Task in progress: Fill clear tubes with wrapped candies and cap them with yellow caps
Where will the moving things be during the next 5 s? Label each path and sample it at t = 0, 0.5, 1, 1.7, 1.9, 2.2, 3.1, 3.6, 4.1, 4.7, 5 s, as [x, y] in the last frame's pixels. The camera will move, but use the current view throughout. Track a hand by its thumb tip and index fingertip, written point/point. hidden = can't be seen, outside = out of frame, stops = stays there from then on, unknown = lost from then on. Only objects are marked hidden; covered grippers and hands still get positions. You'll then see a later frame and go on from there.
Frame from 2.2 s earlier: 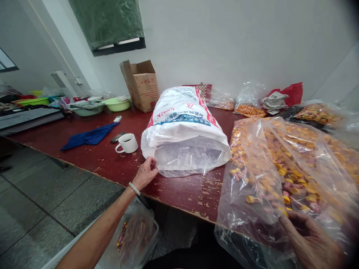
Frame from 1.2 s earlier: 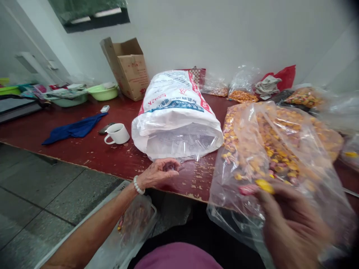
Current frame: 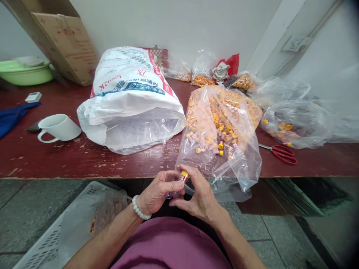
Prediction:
wrapped candy with yellow cap: [183, 176] [181, 169] [188, 177] [183, 180] [169, 180] [145, 185] [91, 196] hidden hidden hidden hidden
wrapped candy with yellow cap: hidden hidden [204, 165] [171, 181] [158, 183] [150, 194] [84, 202] hidden hidden hidden hidden
pair of clear plastic tubes: [175, 188] [176, 183] [180, 180] [175, 185] [162, 186] [149, 198] [88, 205] hidden hidden hidden hidden
left hand: [185, 185]/[187, 183] [185, 176]/[186, 173] [190, 187]/[191, 183] [185, 192]/[183, 187] [174, 192]/[170, 191] [161, 202]/[161, 200] [100, 200]/[101, 195] unknown
right hand: [172, 201]/[181, 167] [224, 152]/[221, 148] [213, 171]/[207, 160] [196, 186]/[181, 173] [173, 195]/[175, 167] [150, 209]/[145, 192] [123, 226]/[123, 182] [141, 214]/[134, 199] [155, 211]/[143, 198] [208, 183]/[206, 172] [208, 177]/[207, 168]

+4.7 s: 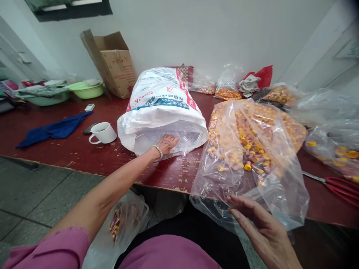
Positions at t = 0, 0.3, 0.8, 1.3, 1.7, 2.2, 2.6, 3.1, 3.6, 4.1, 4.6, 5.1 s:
pair of clear plastic tubes: hidden hidden [170, 156] [181, 186] [201, 203] [241, 221] [226, 206] [210, 183] [217, 198] [212, 205] [212, 196] [200, 181]
wrapped candy with yellow cap: hidden hidden hidden hidden hidden hidden hidden hidden [240, 187] [219, 199] [216, 186] [203, 176]
left hand: [172, 147]/[180, 142] [172, 145]/[177, 143] [174, 153]/[174, 147] [178, 171]/[190, 173] [195, 193]/[209, 190] [235, 241]/[235, 230] [243, 221]/[242, 213] [218, 181]/[214, 176] [228, 205]/[227, 197] [226, 211]/[223, 210] [220, 196]/[219, 194] [211, 186]/[210, 180]
right hand: [235, 212]/[233, 198] [235, 204]/[233, 192] [241, 193]/[242, 183] [198, 195]/[197, 179] [198, 205]/[201, 192] [241, 230]/[243, 198] [227, 208]/[228, 186] [244, 164]/[243, 165] [249, 190]/[246, 193] [218, 215]/[221, 197] [212, 205]/[220, 180] [226, 166]/[223, 165]

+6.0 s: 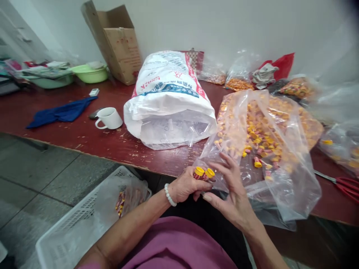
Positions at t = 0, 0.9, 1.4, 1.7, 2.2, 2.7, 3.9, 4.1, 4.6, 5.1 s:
pair of clear plastic tubes: [201, 178] [103, 196] hidden hidden hidden hidden hidden hidden hidden hidden
wrapped candy with yellow cap: [209, 174] [106, 190] hidden hidden hidden hidden hidden hidden hidden hidden
wrapped candy with yellow cap: [199, 173] [101, 193] hidden hidden hidden hidden hidden hidden hidden hidden
pair of clear plastic tubes: hidden hidden hidden hidden hidden [184, 172] [214, 181] [211, 182] [214, 185] [207, 174]
wrapped candy with yellow cap: hidden hidden hidden hidden hidden hidden [242, 178] [238, 180] [225, 181] [212, 169]
left hand: [214, 188]/[215, 183] [117, 193]/[112, 193] [140, 148]/[147, 145] [158, 136]/[167, 133] [166, 138]/[168, 138] [186, 177]/[189, 173] [226, 192]/[224, 185] [223, 194]/[222, 187] [224, 195]/[221, 193] [216, 176]/[214, 168]

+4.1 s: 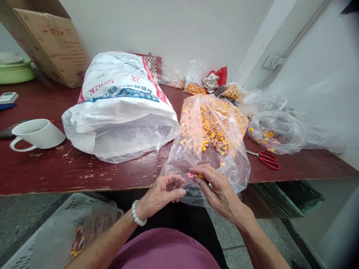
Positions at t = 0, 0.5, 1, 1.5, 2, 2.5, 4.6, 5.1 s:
pair of clear plastic tubes: [176, 183] [179, 185] [173, 176] [176, 180] [174, 185] [168, 183] hidden hidden
wrapped candy with yellow cap: [196, 176] [187, 179] [176, 170] [181, 176] [180, 183] [173, 177] hidden hidden
wrapped candy with yellow cap: hidden hidden hidden [197, 163] [172, 180] [166, 178] hidden hidden
left hand: [186, 191]/[187, 185] [187, 193]/[185, 191] [180, 177]/[179, 169] [186, 184]/[187, 176] [184, 191]/[184, 187] [180, 189]/[179, 186] [119, 144]/[124, 139] [126, 147]/[131, 140]
right hand: [198, 179]/[190, 172] [190, 192]/[190, 175] [204, 148]/[203, 145] [200, 164]/[196, 159] [197, 190]/[175, 177] [166, 204]/[169, 169] [195, 156]/[190, 154] [204, 152]/[202, 149]

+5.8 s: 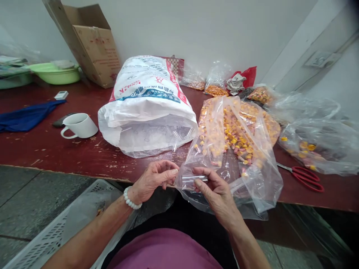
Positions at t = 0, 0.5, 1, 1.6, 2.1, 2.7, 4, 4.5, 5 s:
pair of clear plastic tubes: [191, 182] [179, 192] [188, 187] [190, 187] [191, 178] [185, 175] [182, 188] [134, 199] hidden
wrapped candy with yellow cap: hidden hidden [212, 184] [199, 180] [197, 174] [189, 170] [189, 181] [139, 192] hidden
wrapped candy with yellow cap: hidden hidden hidden hidden hidden hidden [180, 181] [131, 193] hidden
left hand: [179, 172]/[180, 172] [193, 190]/[195, 182] [198, 194]/[200, 186] [201, 192]/[200, 186] [202, 179]/[200, 172] [196, 177]/[194, 169] [194, 191]/[192, 190] [144, 198]/[147, 193] [85, 207]/[84, 205]
right hand: [197, 179]/[195, 170] [225, 165]/[224, 160] [217, 186]/[211, 180] [219, 192]/[204, 176] [225, 178]/[218, 162] [229, 153]/[225, 149] [177, 210]/[189, 168] [149, 228]/[152, 181] [225, 164]/[227, 161]

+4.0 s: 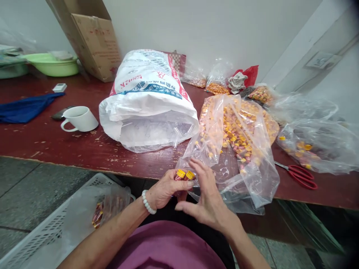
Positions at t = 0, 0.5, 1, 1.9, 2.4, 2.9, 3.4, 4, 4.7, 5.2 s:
pair of clear plastic tubes: [182, 182] [134, 192] hidden hidden hidden hidden hidden hidden hidden hidden
wrapped candy with yellow cap: [189, 176] [139, 185] hidden hidden hidden hidden hidden hidden hidden hidden
wrapped candy with yellow cap: [180, 175] [131, 186] hidden hidden hidden hidden hidden hidden hidden hidden
pair of clear plastic tubes: hidden hidden hidden hidden [176, 141] [169, 148] [189, 189] [179, 185] [180, 181] [189, 188]
wrapped candy with yellow cap: hidden hidden hidden hidden hidden hidden [201, 179] [183, 176] [185, 176] [195, 188]
left hand: [194, 185]/[192, 184] [145, 191]/[147, 187] [84, 201]/[83, 199] [167, 139]/[170, 139] [172, 140]/[179, 141] [175, 153]/[176, 147] [198, 195]/[200, 189] [187, 187]/[188, 185] [192, 186]/[190, 182] [203, 196]/[198, 194]
right hand: [176, 202]/[189, 163] [149, 219]/[152, 174] [223, 161]/[225, 158] [206, 155]/[205, 150] [210, 156]/[209, 153] unknown

